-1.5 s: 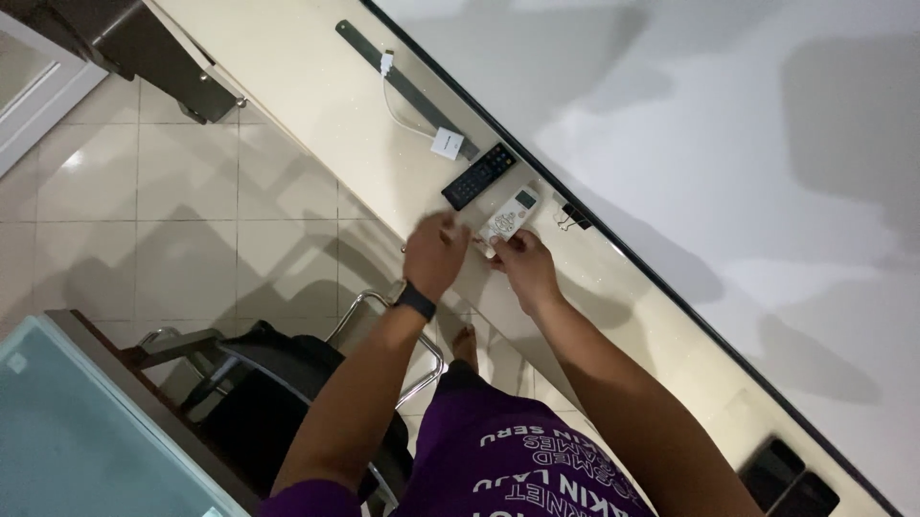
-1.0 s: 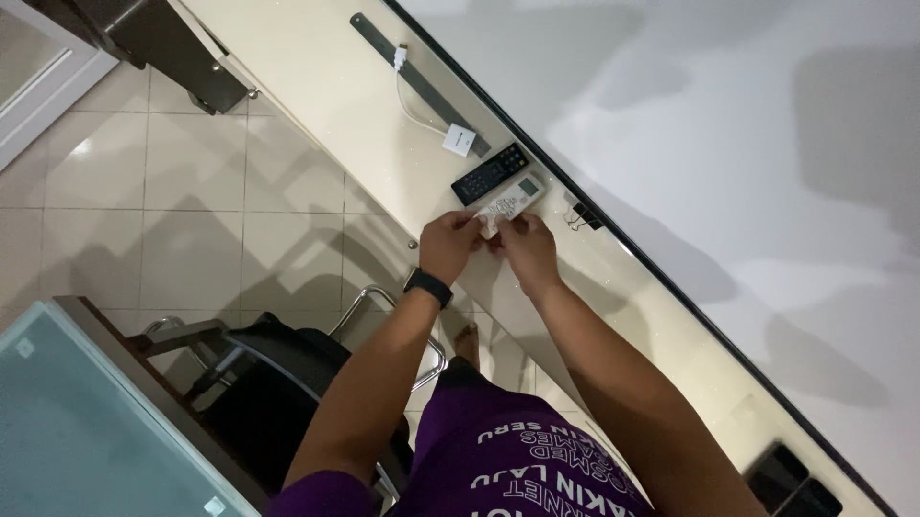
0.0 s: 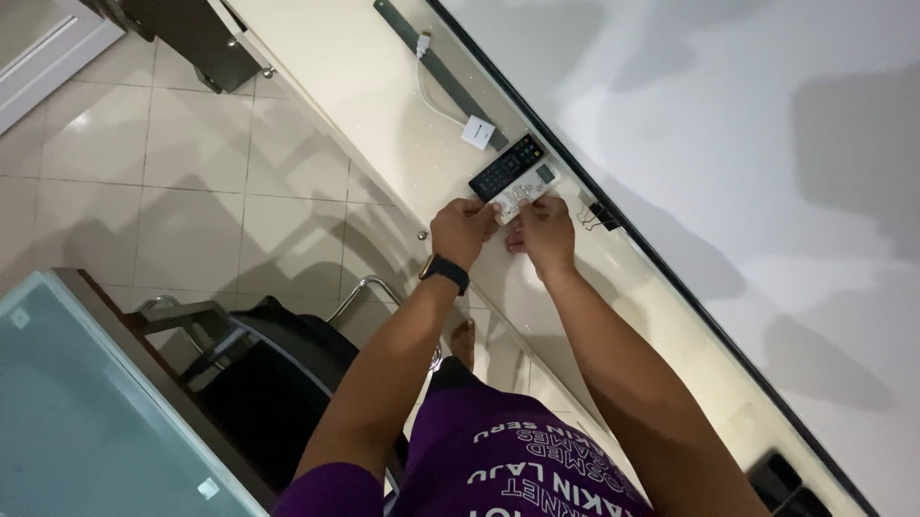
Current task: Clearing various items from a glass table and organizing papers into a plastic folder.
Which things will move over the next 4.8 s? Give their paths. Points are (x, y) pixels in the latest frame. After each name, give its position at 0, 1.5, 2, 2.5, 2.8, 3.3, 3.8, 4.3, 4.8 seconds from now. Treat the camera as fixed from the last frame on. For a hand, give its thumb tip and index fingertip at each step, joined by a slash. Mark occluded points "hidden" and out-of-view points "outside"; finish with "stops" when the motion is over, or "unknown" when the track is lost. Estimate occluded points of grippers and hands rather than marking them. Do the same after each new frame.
white remote control: (523, 191) outside hidden hidden hidden hidden hidden hidden hidden
left hand: (492, 207)/(483, 208) outside outside outside outside outside outside outside outside

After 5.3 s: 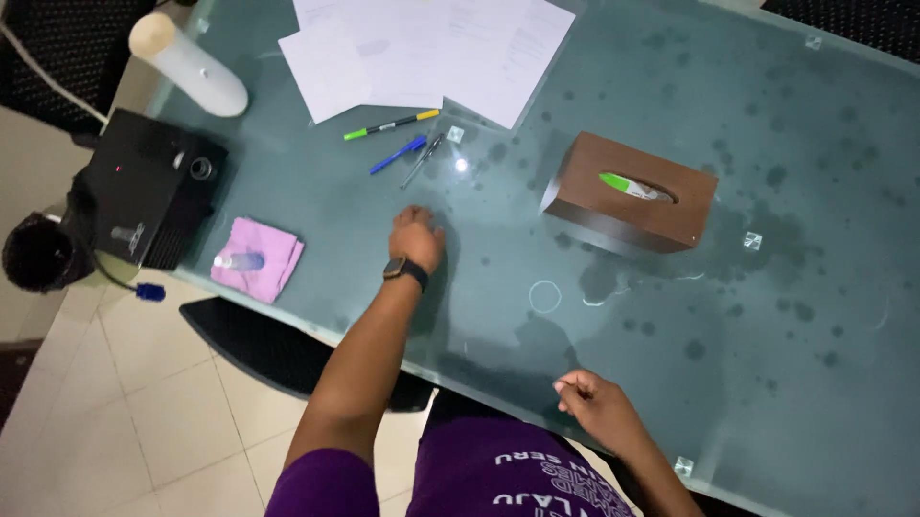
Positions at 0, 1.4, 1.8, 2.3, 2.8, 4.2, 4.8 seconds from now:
clear and black pen: (423, 161) (477, 231) (505, 263) (527, 278) (555, 304) (522, 264) (517, 269)
blue pen: (398, 155) (398, 155) (398, 155) (398, 155) (401, 151) (513, 268) (510, 269)
left hand: (439, 231)/(430, 215) (469, 258)/(472, 247) (500, 289)/(504, 280) (474, 265)/(474, 260) (400, 174)/(395, 159) (517, 278)/(516, 270) (513, 280)/(506, 276)
right hand: (560, 386)/(555, 394) (508, 280)/(504, 273) (504, 265)/(510, 262) (526, 279)/(531, 279) (556, 306)/(560, 304) (521, 266)/(523, 262) (514, 274)/(514, 272)

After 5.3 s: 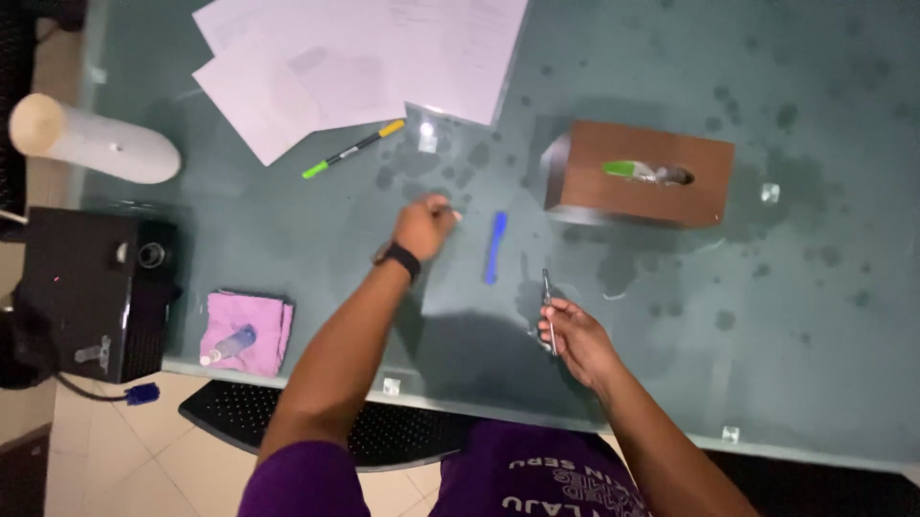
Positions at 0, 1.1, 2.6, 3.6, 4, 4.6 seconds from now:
clear and black pen: (549, 312) (570, 330) outside outside outside outside
blue pen: (496, 247) (496, 247) outside outside outside outside
yellow and green double-ended highlighter: (354, 149) (423, 199) outside outside outside outside
left hand: (453, 217)/(449, 210) (421, 207)/(416, 205) outside outside outside outside
right hand: (549, 316)/(550, 308) (568, 328)/(568, 323) outside outside outside outside

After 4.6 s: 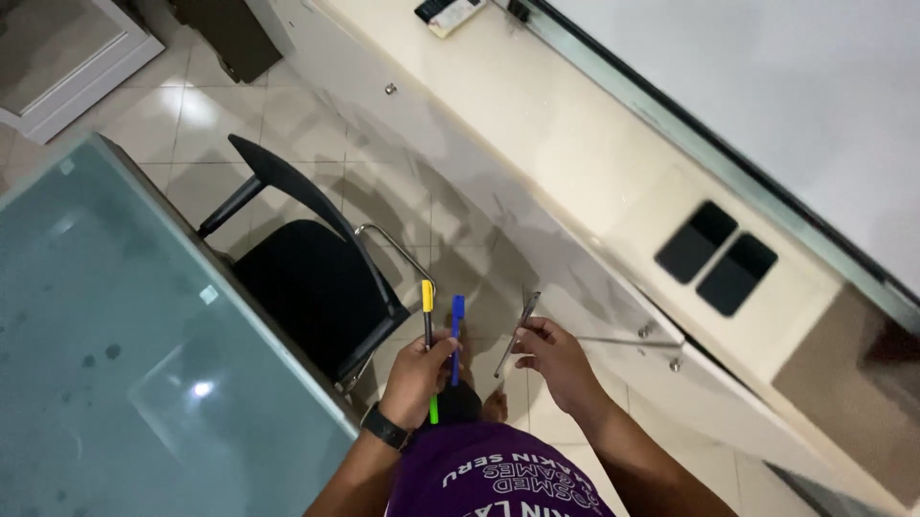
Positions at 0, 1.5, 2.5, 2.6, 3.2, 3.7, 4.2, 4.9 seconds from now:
clear and black pen: (516, 333) (478, 62) hidden hidden (475, 61) stops
blue pen: (456, 339) (465, 52) (469, 49) stops
yellow and green double-ended highlighter: (430, 352) (451, 29) (457, 30) (457, 30) (473, 36) (480, 21) (477, 15) (470, 4)
left hand: (455, 342)/(460, 340) (458, 52)/(454, 58) (459, 55)/(457, 56) (460, 55)/(459, 54) (474, 82)/(475, 79) (479, 75)/(479, 70) (473, 67)/(476, 61) (439, 96)/(436, 83)
right hand: (520, 331)/(515, 327) (467, 36)/(477, 51) (465, 32)/(478, 49) (465, 34)/(476, 49) (476, 52)/(478, 64) (482, 45)/(484, 54) (481, 42)/(483, 49) (474, 37)/(477, 45)

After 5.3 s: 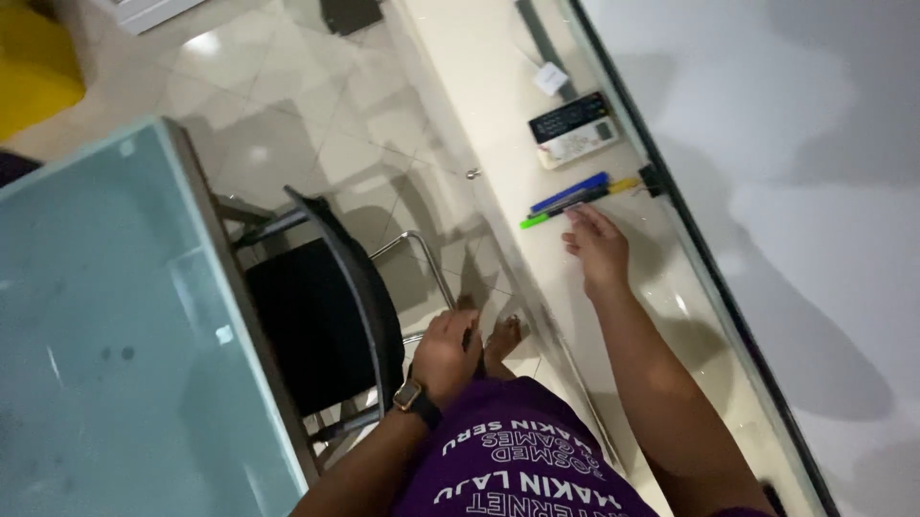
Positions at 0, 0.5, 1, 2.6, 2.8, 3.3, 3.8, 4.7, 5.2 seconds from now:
yellow and green double-ended highlighter: (579, 203) (541, 236) hidden hidden hidden hidden hidden hidden hidden
left hand: (481, 327)/(474, 316) (414, 423)/(414, 398) outside outside outside outside outside outside outside
right hand: (573, 219)/(579, 208) (473, 301)/(477, 281) outside outside outside outside outside outside outside

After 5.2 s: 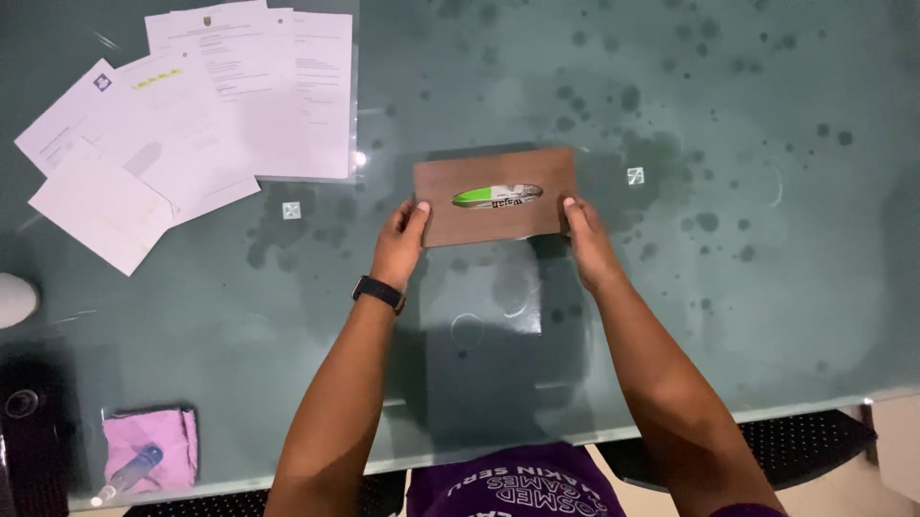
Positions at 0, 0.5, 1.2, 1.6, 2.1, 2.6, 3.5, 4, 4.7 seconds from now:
brown tissue box: (494, 197) (527, 191) (623, 177) stops
document in clear plastic sleeve: (310, 96) (310, 96) (310, 96) (310, 96) (317, 91) (321, 85) (427, 170) (459, 269) (452, 279)
left hand: (431, 196)/(412, 198) (466, 199)/(445, 201) (567, 184)/(538, 174) (414, 192)/(395, 174) (362, 177)/(344, 163) (332, 153)/(323, 151) (413, 275)/(411, 274) (418, 320)/(401, 305) (401, 309)/(394, 302)
right hand: (565, 193)/(568, 197) (599, 187)/(600, 190) (698, 169)/(687, 180) (669, 247)/(668, 243) (584, 277)/(587, 264) (555, 284)/(557, 274) (448, 227)/(461, 197) (490, 299)/(500, 267) (499, 311)/(498, 286)

